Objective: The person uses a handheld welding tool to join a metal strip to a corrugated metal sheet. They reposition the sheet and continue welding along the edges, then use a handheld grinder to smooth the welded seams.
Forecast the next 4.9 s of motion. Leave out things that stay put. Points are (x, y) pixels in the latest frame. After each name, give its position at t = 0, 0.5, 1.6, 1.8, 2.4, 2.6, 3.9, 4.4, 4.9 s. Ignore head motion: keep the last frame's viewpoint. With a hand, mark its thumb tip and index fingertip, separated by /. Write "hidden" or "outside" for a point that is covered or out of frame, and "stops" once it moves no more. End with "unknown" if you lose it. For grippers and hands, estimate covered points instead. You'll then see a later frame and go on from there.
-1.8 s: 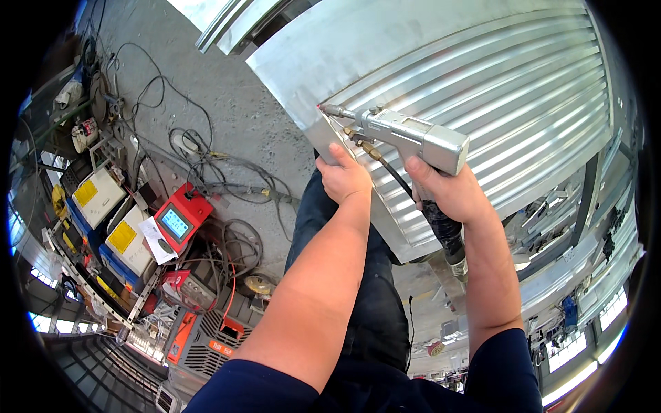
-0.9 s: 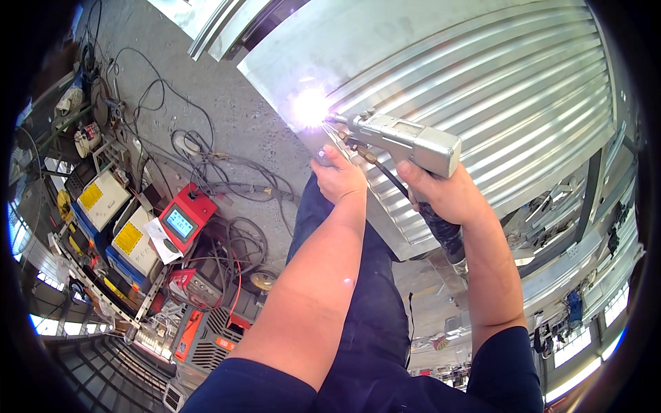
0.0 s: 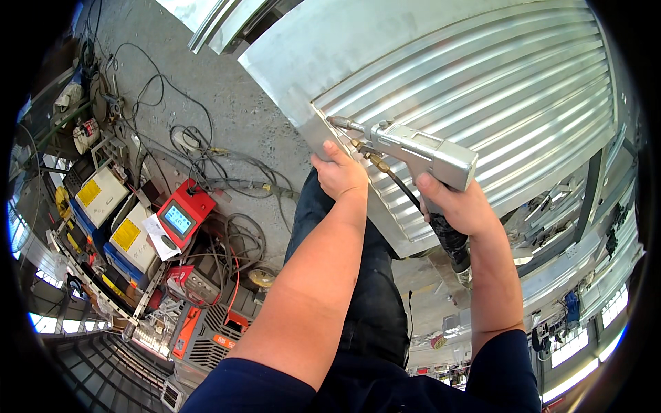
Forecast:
silver handheld laser welding gun: (424, 153) (418, 157) (436, 172) (458, 191) (438, 181) (430, 176) (428, 180) (448, 192) (436, 193)
left hand: (325, 140)/(317, 154) (326, 140)/(319, 152) (323, 142)/(323, 153) (323, 141)/(320, 148) (320, 123)/(299, 93) (381, 80)/outside unknown
right hand: (417, 176)/(413, 168) (407, 181)/(407, 171) (428, 197)/(427, 184) (451, 214)/(446, 201) (427, 202)/(423, 188) (417, 197)/(413, 181) (417, 201)/(413, 178) (439, 214)/(433, 201) (427, 215)/(421, 202)

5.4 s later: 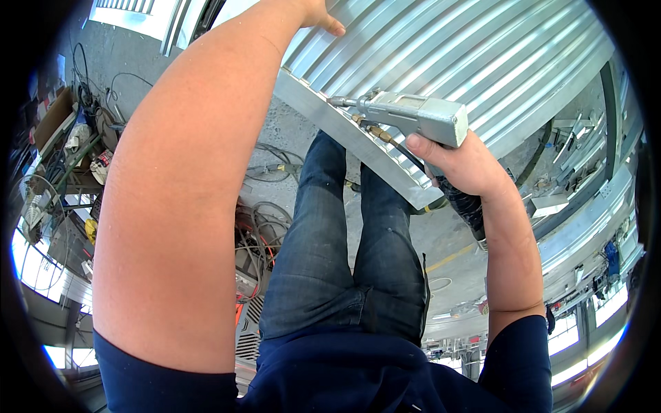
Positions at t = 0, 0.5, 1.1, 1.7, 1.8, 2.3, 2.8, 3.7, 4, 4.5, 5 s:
silver handheld laser welding gun: (416, 116) (416, 119) (436, 130) (435, 134) (434, 134) (430, 136) (431, 140) (454, 155) (448, 152) (444, 154) (446, 158)
right hand: (407, 140)/(406, 123) (407, 144)/(405, 124) (429, 154)/(426, 136) (428, 160)/(426, 146) (425, 161)/(424, 146) (421, 162)/(419, 141) (422, 164)/(420, 144) (450, 178)/(444, 161) (442, 176)/(435, 157) (437, 177)/(430, 153) (438, 182)/(434, 161)

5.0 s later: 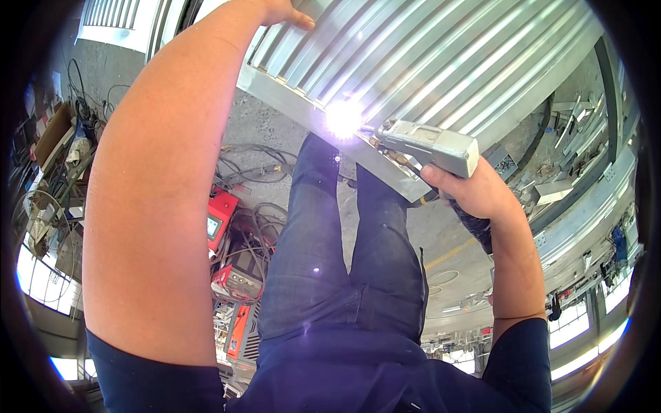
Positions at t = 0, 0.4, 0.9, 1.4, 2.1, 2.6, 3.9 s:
silver handheld laser welding gun: (431, 146) (448, 157) (450, 154) (430, 148) (427, 150) (439, 156) (444, 158)
right hand: (422, 172)/(420, 150) (441, 184)/(438, 161) (443, 182)/(437, 157) (421, 174)/(419, 149) (420, 177)/(417, 152) (433, 185)/(432, 160) (436, 182)/(432, 156)

